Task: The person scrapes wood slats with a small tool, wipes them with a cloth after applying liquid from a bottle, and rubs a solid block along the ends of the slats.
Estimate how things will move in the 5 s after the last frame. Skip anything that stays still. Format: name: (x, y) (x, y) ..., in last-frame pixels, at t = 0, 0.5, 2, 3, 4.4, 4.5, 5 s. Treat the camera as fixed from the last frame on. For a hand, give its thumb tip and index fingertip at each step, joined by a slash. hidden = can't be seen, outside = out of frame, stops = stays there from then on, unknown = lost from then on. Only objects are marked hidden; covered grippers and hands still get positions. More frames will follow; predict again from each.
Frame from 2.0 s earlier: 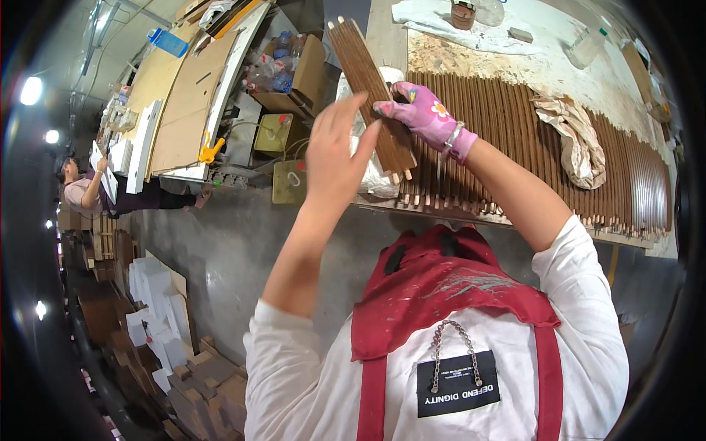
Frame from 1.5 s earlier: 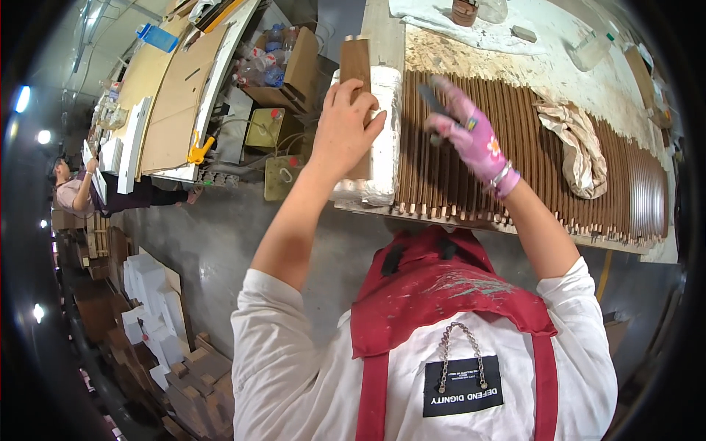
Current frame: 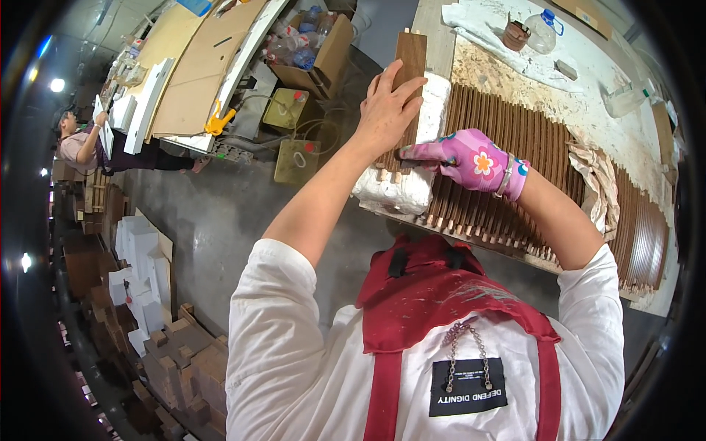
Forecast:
brown wood slat: hidden hidden (407, 102) (406, 102) (555, 240) (576, 276) (625, 314)
small dark scraper: (418, 164) (418, 161) (403, 163) (403, 169) hidden hidden (639, 342)
right hand: (438, 168)/(404, 152) (438, 166)/(401, 154) (423, 171)/(394, 151) (423, 170)/(393, 150) (570, 243)/(563, 224) (604, 269)/(597, 255) (643, 313)/(640, 305)

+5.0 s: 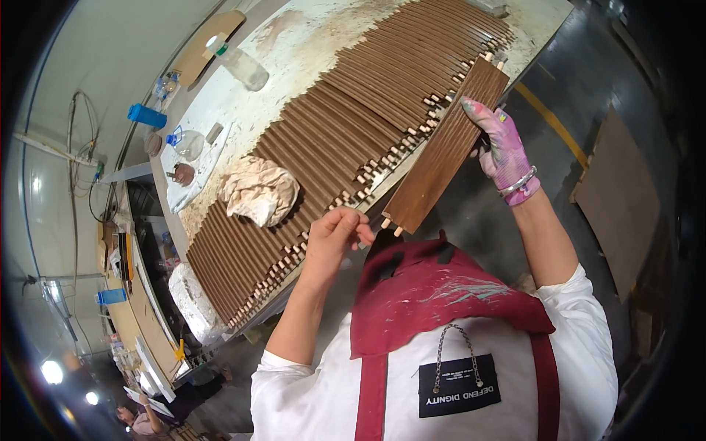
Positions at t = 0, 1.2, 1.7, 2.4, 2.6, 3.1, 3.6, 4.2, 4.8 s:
brown wood slat: (447, 147) (309, 150) (322, 187) (308, 165) (304, 167) (294, 181) (311, 163) (331, 131) (332, 132)
small dark scraper: (485, 140) hidden (335, 53) outside outside outside outside stops
left hand: (356, 213)/(367, 221) (329, 163)/(317, 162) (342, 202)/(325, 203) (329, 180)/(312, 185) (323, 181)/(307, 186) (313, 195)/(298, 200) (338, 174)/(317, 182) (364, 154)/(342, 157) (364, 140)/(340, 140)
right hand: (466, 100)/(457, 102) (364, 74)/(338, 77) (352, 52)/(339, 54) outside outside outside (365, 68)/(344, 63) (306, 102)/(302, 106) (306, 98)/(306, 102)

